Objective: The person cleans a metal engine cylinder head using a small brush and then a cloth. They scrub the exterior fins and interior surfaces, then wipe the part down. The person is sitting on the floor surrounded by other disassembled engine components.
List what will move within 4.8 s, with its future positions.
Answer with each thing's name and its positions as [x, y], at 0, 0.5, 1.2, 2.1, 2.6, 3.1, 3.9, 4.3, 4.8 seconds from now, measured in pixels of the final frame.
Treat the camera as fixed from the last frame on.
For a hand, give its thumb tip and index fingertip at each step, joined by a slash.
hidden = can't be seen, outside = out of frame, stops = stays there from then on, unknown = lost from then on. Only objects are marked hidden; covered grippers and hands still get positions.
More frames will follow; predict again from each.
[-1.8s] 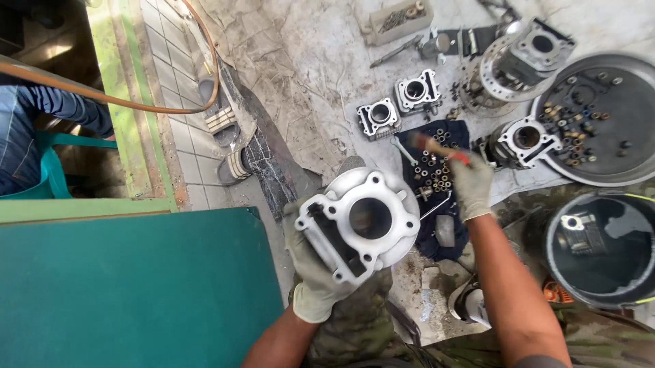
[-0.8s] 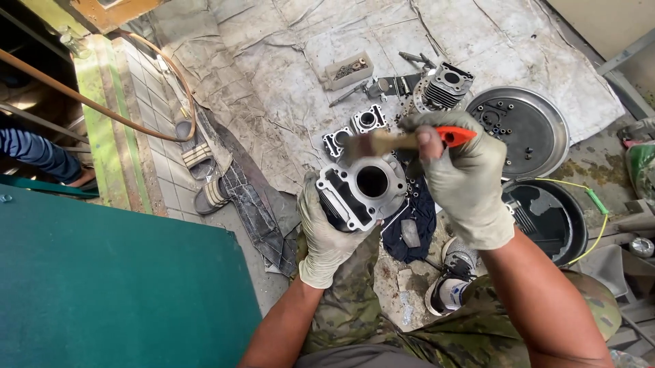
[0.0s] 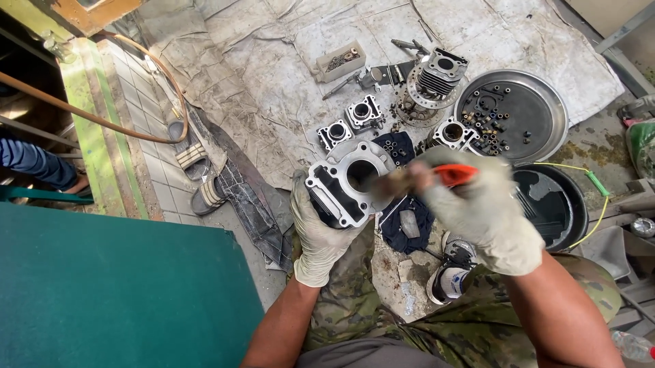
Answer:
finned metal engine cylinder: [350, 185] [345, 184] [346, 184] [357, 180] [334, 189] [356, 184] [380, 195] [374, 194] [367, 192]
small brush with orange-tipped wooden handle: [422, 179] [439, 209] [474, 146] [451, 204] [465, 207] [467, 164] [459, 151] [460, 153] [486, 145]
left hand: [372, 215]/[304, 177] [367, 215]/[305, 181] [364, 219]/[310, 182] [320, 166]/[328, 164] [327, 178]/[315, 171] [361, 200]/[318, 179] [387, 206]/[337, 178] [366, 208]/[330, 184] [365, 215]/[310, 172]
right hand: [405, 176]/[401, 183] [445, 193]/[439, 198] [485, 132]/[474, 145] [442, 205]/[439, 204] [449, 196]/[443, 194] [470, 147]/[464, 153] [444, 138]/[446, 138] [462, 138]/[465, 141] [471, 142]/[471, 146]

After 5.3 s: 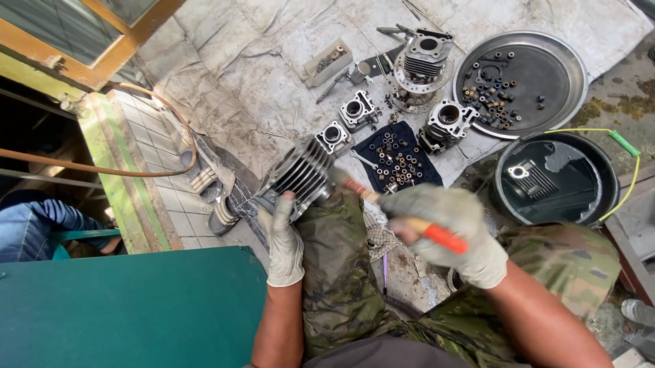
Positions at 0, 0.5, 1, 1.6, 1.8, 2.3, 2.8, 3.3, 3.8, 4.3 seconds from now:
finned metal engine cylinder: [298, 181] [301, 181] [320, 185] [325, 183] [325, 179] [301, 180] [305, 182] [311, 183] stops
small brush with orange-tipped wooden handle: [397, 211] [369, 185] [382, 183] [383, 181] [386, 171] [379, 207] [379, 172] [377, 199] [405, 168] [372, 187]
left hand: [299, 191]/[274, 188] [301, 198]/[266, 191] [355, 229]/[293, 179] [318, 216]/[333, 185] [326, 209]/[327, 179] [321, 193]/[268, 180] [325, 200]/[274, 186] [332, 198]/[284, 188] [335, 194]/[288, 189] [335, 194]/[291, 193]
right hand: [395, 217]/[393, 214] [364, 195]/[362, 182] [370, 181]/[367, 173] [372, 179]/[370, 170] [374, 172]/[370, 160] [372, 202]/[363, 185] [376, 168]/[374, 157] [369, 197]/[358, 190] [388, 167]/[377, 166] [361, 189]/[361, 188]

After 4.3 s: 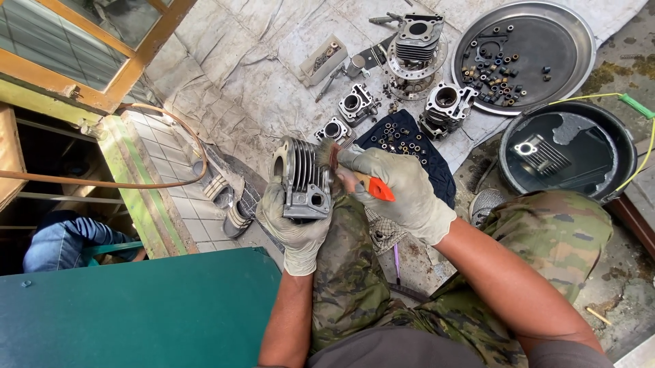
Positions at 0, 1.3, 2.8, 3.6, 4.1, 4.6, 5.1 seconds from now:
small brush with orange-tipped wooden handle: [355, 174] [367, 168] [356, 171] [346, 207] [354, 213] [363, 197] [354, 197]
left hand: [324, 185]/[281, 187] [325, 194]/[282, 191] [334, 194]/[297, 194] [335, 206]/[294, 194] [328, 188]/[285, 192] [325, 188]/[284, 190] [318, 181]/[279, 195]
right hand: [343, 176]/[345, 175] [346, 171]/[345, 173] [349, 181]/[345, 173] [340, 189]/[344, 198] [351, 195]/[349, 201] [354, 187]/[349, 186] [341, 199]/[339, 197]

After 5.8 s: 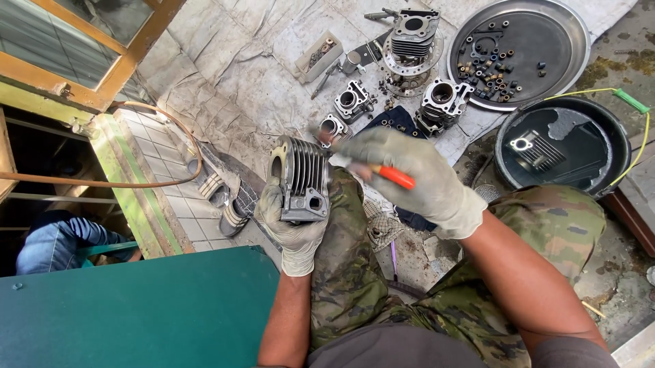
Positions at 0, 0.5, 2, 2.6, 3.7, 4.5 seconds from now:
finned metal engine cylinder: [301, 178] [303, 177] [299, 186] [306, 189] [299, 200] [294, 200]
small brush with orange-tipped wooden handle: [363, 160] [370, 175] [347, 173] [349, 189] [368, 174] [361, 161]
left hand: [323, 186]/[281, 194] [328, 190]/[295, 190] [336, 213]/[287, 206] [343, 210]/[274, 170] [316, 236]/[276, 163] [308, 236]/[273, 161]
right hand: [348, 179]/[339, 174] [355, 167]/[352, 170] [342, 179]/[337, 176] [342, 199]/[340, 188] [353, 173]/[348, 180] [343, 158]/[339, 154]

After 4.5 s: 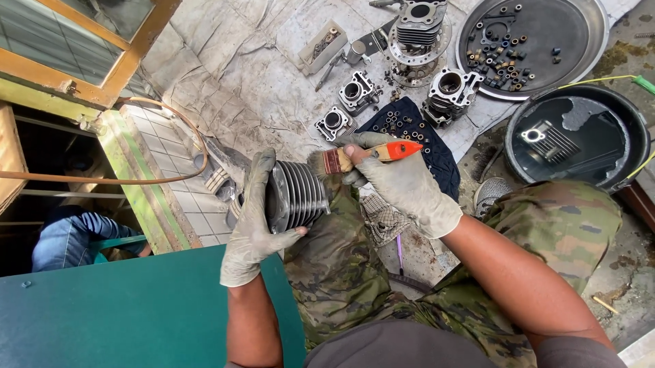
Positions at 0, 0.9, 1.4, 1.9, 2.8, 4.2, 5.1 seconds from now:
small brush with orange-tipped wooden handle: [364, 156] [364, 160] [375, 155] [371, 162] [362, 176] [370, 178] [361, 185]
left hand: [311, 233]/[274, 157] [322, 236]/[280, 168] [326, 239]/[285, 172] stops
right hand: [345, 154]/[342, 149] [345, 149]/[338, 145] [350, 154]/[338, 162] [349, 162]/[336, 167] [337, 176]/[325, 177] [341, 176]/[330, 188] [334, 181]/[319, 181]

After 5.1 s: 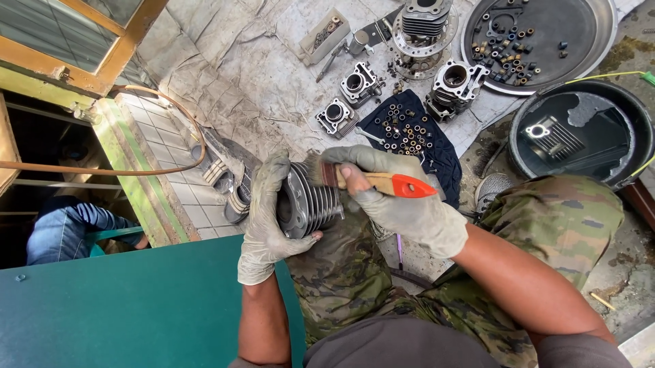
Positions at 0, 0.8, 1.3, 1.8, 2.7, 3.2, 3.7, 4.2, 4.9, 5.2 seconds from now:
small brush with orange-tipped wooden handle: [368, 180] [364, 222] [375, 213] [381, 191] [357, 223] [370, 165] [377, 168] [380, 176] [375, 169] [364, 225]
left hand: [328, 236]/[288, 166] [330, 238]/[288, 169] [332, 241]/[292, 170] [322, 240]/[282, 166] [314, 237]/[282, 157] [320, 243]/[286, 169] stops
right hand: [341, 175]/[325, 175] [332, 209]/[309, 194] [346, 193]/[328, 185] [351, 196]/[339, 196] [339, 238]/[322, 225] [355, 155]/[344, 149] [364, 159]/[355, 159] [364, 164]/[354, 171] [348, 173]/[337, 179] [341, 213]/[328, 215]

